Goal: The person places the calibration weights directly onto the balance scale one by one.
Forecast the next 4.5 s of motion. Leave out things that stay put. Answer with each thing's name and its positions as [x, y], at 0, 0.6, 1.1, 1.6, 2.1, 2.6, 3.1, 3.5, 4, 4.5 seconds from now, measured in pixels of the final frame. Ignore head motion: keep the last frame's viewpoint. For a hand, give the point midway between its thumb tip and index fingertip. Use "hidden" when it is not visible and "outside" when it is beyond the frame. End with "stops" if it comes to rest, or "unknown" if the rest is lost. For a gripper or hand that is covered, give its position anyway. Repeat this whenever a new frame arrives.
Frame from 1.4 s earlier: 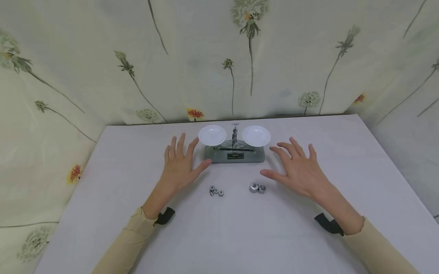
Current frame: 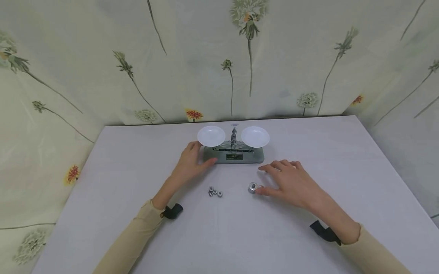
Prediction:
medium silver calibration weight: [261, 190] [261, 190] [261, 190] [262, 189] [262, 189] [267, 183] [267, 172] [266, 167] [264, 156] [262, 146]
right hand: [265, 178] [265, 185] [266, 188] [265, 190] [266, 190] [273, 185] [272, 176] [271, 170] [270, 159] [268, 149]

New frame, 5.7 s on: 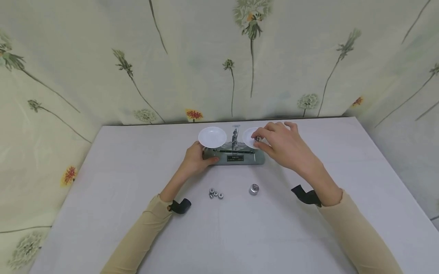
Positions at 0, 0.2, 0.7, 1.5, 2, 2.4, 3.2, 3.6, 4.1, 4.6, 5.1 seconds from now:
right hand: [263, 143] [262, 143] [261, 142] [260, 142] [260, 140] [261, 143] [261, 151] [262, 156] [259, 164] [256, 173] [256, 181]

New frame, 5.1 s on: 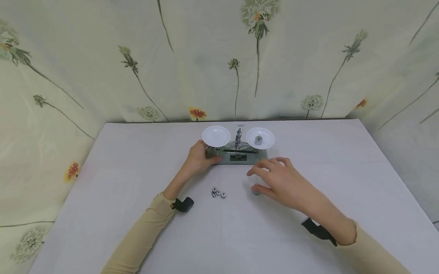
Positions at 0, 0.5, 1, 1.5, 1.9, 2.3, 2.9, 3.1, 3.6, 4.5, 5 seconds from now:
large silver calibration weight: [256, 191] [256, 191] [256, 191] [256, 189] [256, 189] [256, 189] [257, 189] [257, 188] [256, 189] [261, 179] [263, 172]
right hand: [259, 181] [257, 187] [258, 189] [259, 191] [260, 192] [262, 193] [263, 192] [263, 192] [263, 191] [267, 181] [270, 175]

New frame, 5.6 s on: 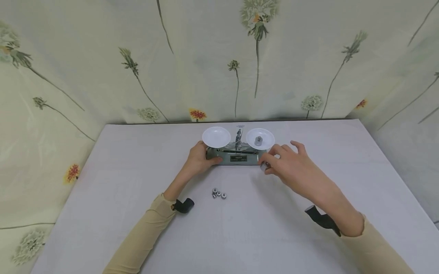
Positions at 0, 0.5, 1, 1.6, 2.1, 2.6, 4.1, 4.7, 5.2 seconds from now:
large silver calibration weight: [265, 166] [266, 159] [267, 153] [268, 148] [268, 142] [269, 139] [265, 140] stops
right hand: [271, 169] [273, 162] [273, 157] [274, 151] [274, 144] stops

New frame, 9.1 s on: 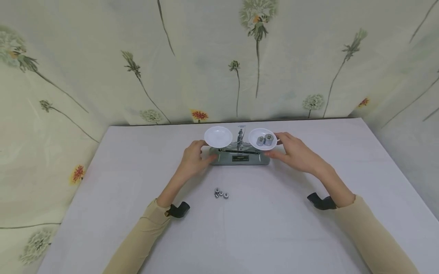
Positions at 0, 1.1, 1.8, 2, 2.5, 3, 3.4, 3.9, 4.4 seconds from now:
left hand: [221, 150] [218, 149] [218, 149] [219, 151] [224, 163] [226, 169] [227, 174] [228, 183] [229, 191]
right hand: [274, 146] [266, 151] stops

